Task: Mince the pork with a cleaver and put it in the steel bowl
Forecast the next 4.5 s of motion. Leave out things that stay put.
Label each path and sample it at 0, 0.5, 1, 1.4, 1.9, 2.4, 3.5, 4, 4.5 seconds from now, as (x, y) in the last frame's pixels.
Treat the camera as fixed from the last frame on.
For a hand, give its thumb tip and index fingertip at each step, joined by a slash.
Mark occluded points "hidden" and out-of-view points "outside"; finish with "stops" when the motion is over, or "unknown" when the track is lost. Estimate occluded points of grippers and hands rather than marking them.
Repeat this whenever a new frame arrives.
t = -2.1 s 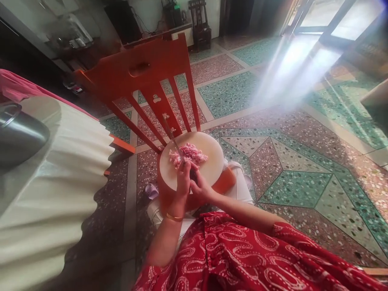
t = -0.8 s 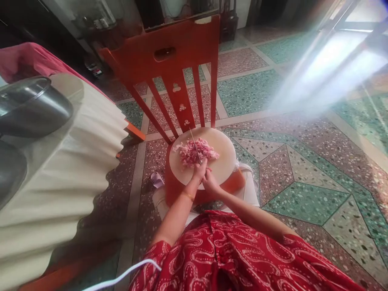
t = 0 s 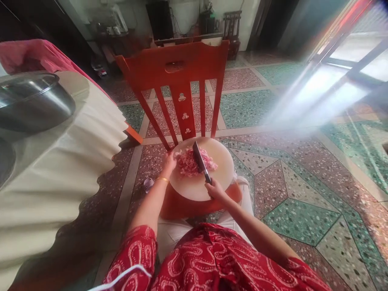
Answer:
steel cleaver with black handle: (201, 162) (213, 121) (192, 148) (190, 148) (188, 141) (188, 152) (185, 147) (185, 143) (189, 167)
pile of pink minced pork: (193, 162) (197, 160) (182, 169) stops
left hand: (175, 159)/(175, 154) (194, 163)/(196, 157) (177, 180)/(179, 176) (174, 173)/(176, 170) (175, 172)/(178, 170) (175, 172)/(177, 170) (176, 173)/(178, 170) (173, 175)/(175, 171) (173, 176)/(175, 173)
right hand: (206, 186)/(207, 185) (218, 170)/(217, 162) (204, 172)/(203, 161) (203, 174)/(202, 162) (203, 176)/(203, 164) (203, 177)/(201, 168) (202, 174)/(200, 166) (201, 175)/(200, 163) (203, 181)/(200, 172)

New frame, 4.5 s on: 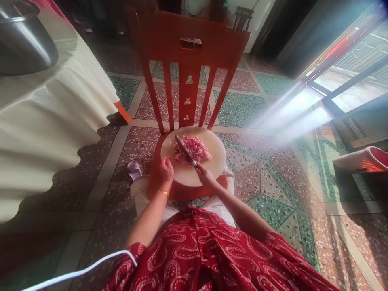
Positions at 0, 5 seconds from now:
right hand: (198, 167)/(196, 159) (196, 173)/(193, 168)

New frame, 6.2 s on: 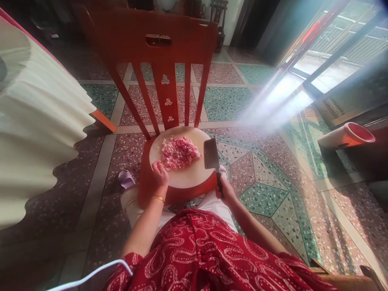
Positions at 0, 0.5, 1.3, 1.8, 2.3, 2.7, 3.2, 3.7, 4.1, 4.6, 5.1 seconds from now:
steel cleaver with black handle: (212, 158) (180, 145) (181, 148) (179, 136) (178, 120) (183, 117) (181, 123) (184, 143) (182, 148) (186, 149) (188, 143)
right hand: (219, 175)/(216, 179) (191, 161)/(188, 159) (194, 164)/(191, 158) (195, 158)/(191, 148) (196, 157)/(194, 145) (199, 154)/(197, 143) (196, 156)/(193, 145) (196, 155)/(194, 147) (195, 160)/(192, 152) (197, 161)/(194, 154) (200, 158)/(197, 151)

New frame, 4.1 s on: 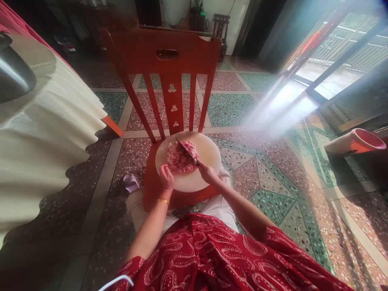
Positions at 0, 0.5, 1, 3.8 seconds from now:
steel cleaver with black handle: (187, 152) (190, 153) (192, 147) (195, 148)

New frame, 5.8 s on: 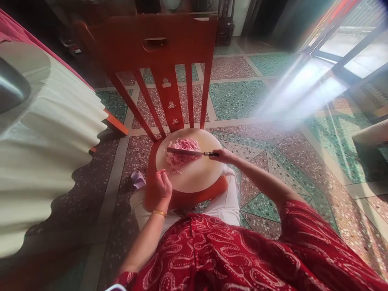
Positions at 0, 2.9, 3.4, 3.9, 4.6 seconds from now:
steel cleaver with black handle: (191, 152) (175, 168) (168, 163) (170, 162) (173, 160)
right hand: (209, 158)/(214, 159) (193, 182)/(189, 173) (192, 183)/(187, 172) (191, 183)/(187, 172) (194, 178)/(190, 167)

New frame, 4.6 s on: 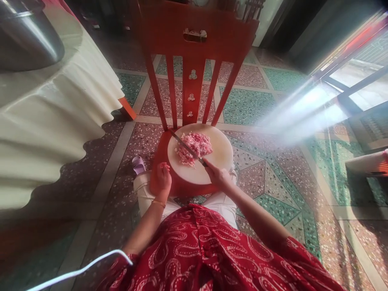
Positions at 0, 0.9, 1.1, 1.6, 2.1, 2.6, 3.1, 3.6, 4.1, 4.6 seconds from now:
steel cleaver with black handle: (187, 148) (202, 122) (201, 146) (199, 151) (196, 145) (194, 129) (195, 122) (201, 131) (205, 148) (207, 156)
left hand: (164, 166)/(166, 165) (175, 150)/(178, 149) (182, 144)/(183, 141) (173, 152)/(175, 150) (174, 155)/(176, 153) (174, 154)/(175, 152) (175, 154)/(176, 152) (175, 151)/(176, 150) (175, 151)/(176, 149) (175, 128)/(178, 127)
right hand: (205, 168)/(203, 158) (217, 156)/(216, 145) (212, 163)/(209, 156) (208, 163)/(206, 155) (210, 164)/(207, 156) (209, 158)/(207, 148) (211, 158)/(208, 147) (211, 161)/(211, 149) (215, 165)/(213, 158) (216, 175)/(215, 166)

